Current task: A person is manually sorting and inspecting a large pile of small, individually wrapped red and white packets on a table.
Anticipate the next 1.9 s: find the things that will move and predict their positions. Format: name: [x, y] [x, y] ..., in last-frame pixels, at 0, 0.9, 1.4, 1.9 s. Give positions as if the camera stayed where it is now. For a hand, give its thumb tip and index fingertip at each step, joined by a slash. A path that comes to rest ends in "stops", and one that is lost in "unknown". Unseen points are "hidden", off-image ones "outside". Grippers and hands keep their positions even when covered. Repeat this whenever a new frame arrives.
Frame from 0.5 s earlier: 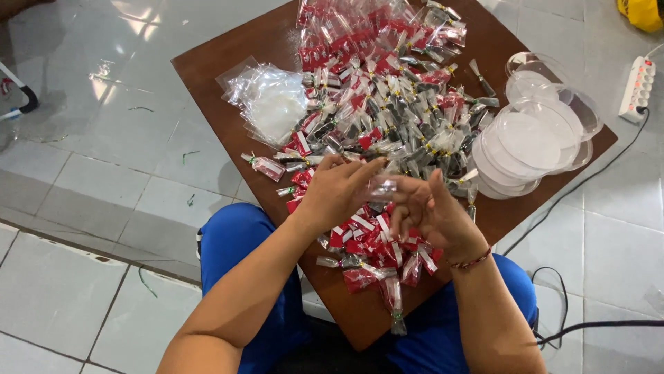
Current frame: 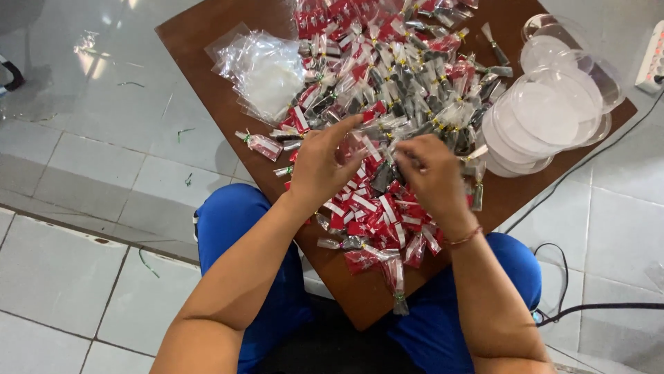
small clear plastic bag: [360, 149] [366, 151] [378, 161] [385, 163]
small red and white packet: hidden [403, 139] [377, 167] [392, 166]
left hand: [360, 157]/[361, 119] [366, 161]/[368, 123] [374, 174]/[384, 136] [379, 176]/[380, 149]
right hand: [395, 158]/[394, 149] [415, 147]/[417, 137] [391, 165]/[401, 145] [403, 163]/[404, 154]

